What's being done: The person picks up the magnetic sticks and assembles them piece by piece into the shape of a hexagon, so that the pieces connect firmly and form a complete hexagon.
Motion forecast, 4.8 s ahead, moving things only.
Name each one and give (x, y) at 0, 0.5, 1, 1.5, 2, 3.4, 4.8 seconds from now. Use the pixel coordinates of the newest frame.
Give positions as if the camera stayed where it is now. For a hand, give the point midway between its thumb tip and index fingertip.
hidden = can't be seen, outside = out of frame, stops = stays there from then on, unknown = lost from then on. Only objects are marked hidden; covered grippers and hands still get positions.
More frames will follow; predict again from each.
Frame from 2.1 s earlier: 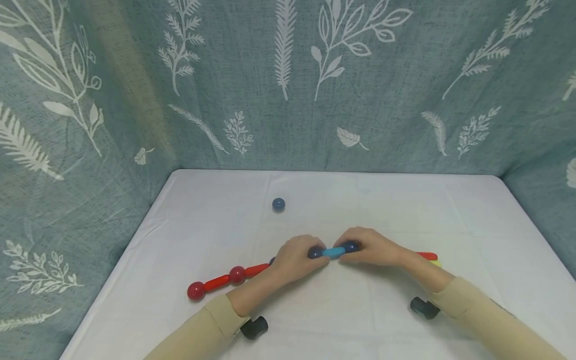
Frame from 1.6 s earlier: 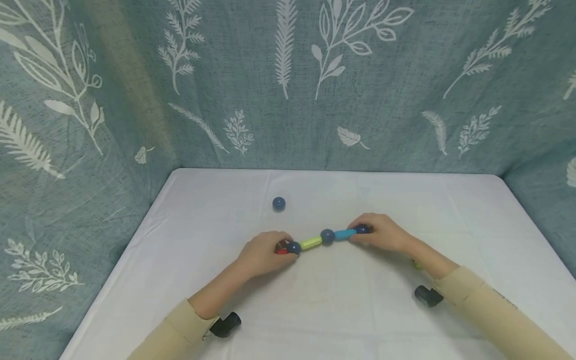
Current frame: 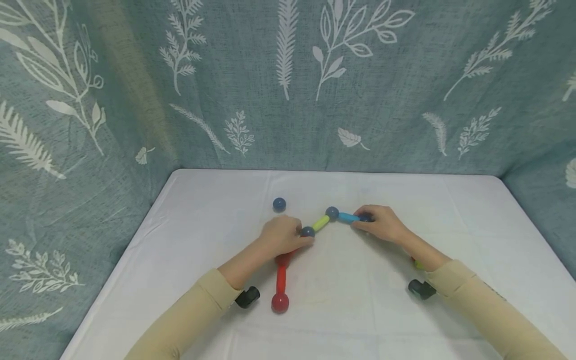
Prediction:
chain of magnetic sticks and balls: (308, 233) (296, 226) (296, 227) (295, 238) (291, 253) (291, 257) (285, 268)
blue magnetic ball: (365, 218) (363, 219) (364, 218) (357, 216) (343, 219) (341, 223) (329, 225)
red magnetic stick: hidden hidden hidden hidden hidden (424, 255) (351, 229)
left hand: (294, 238) (289, 226) (295, 293) (325, 288) (339, 288) (328, 221) (316, 222)
right hand: (340, 219) (337, 221) (339, 220) (331, 218) (320, 221) (402, 246) (336, 229)

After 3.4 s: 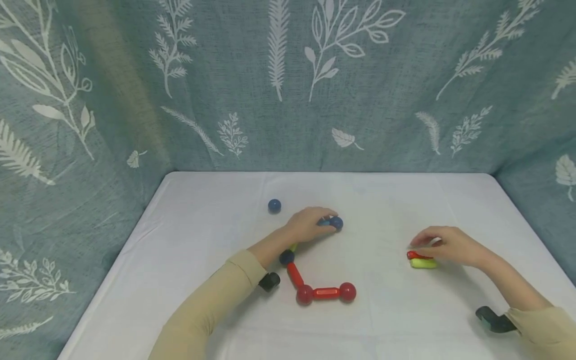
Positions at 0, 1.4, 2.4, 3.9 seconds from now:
chain of magnetic sticks and balls: (287, 258) (281, 269) (278, 298) (273, 309)
blue magnetic ball: (337, 223) (325, 225) (304, 235) (283, 233)
red magnetic stick: (418, 255) (345, 229) (322, 234) (299, 233)
left hand: (323, 221) (312, 223) (298, 232) (282, 235)
right hand: (397, 245) (331, 230) (313, 234) (266, 210)

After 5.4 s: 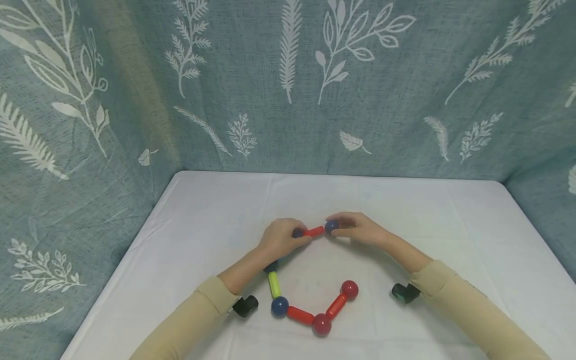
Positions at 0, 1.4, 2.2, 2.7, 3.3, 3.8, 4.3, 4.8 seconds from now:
chain of magnetic sticks and balls: (280, 306) (282, 303) (282, 302) (282, 301) (278, 271) (284, 265) (289, 233) (289, 234)
blue magnetic ball: (298, 233) hidden hidden hidden (306, 239) (327, 225) (343, 216) (341, 221)
red magnetic stick: (314, 232) (328, 233) (330, 232) (331, 232) (325, 237) (344, 229) (358, 225) (351, 234)
blue magnetic ball: (332, 227) (339, 235) (341, 234) (342, 233) (343, 233) (364, 230) (371, 233) (361, 250)
yellow-green magnetic stick: (431, 271) (431, 271) (371, 250) (355, 248) (355, 250) (368, 251) (372, 252) (350, 263)
left hand: (298, 234) (322, 233) (324, 233) (325, 233) (338, 289) (330, 288) (322, 278) (324, 275)
right hand: (317, 225) (384, 250) (354, 245) (338, 242) (327, 231) (341, 230) (357, 245) (340, 259)

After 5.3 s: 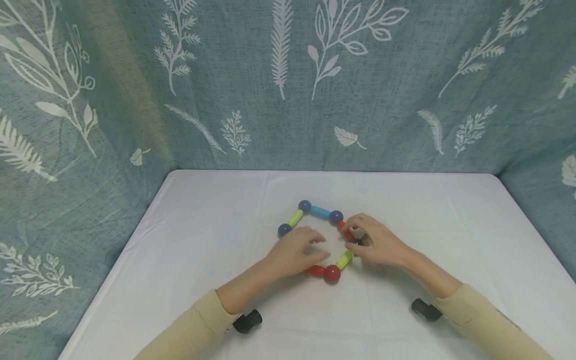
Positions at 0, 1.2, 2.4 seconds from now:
chain of magnetic sticks and balls: (284, 231) (304, 242) (302, 242)
blue magnetic ball: (336, 217) (348, 209) (348, 210)
red magnetic stick: (346, 231) (357, 220) (358, 224)
blue magnetic ball: (355, 243) (369, 229) (370, 234)
yellow-green magnetic stick: (345, 260) (363, 250) (363, 252)
left hand: (313, 245) (292, 227) (290, 230)
right hand: (332, 237) (348, 226) (350, 231)

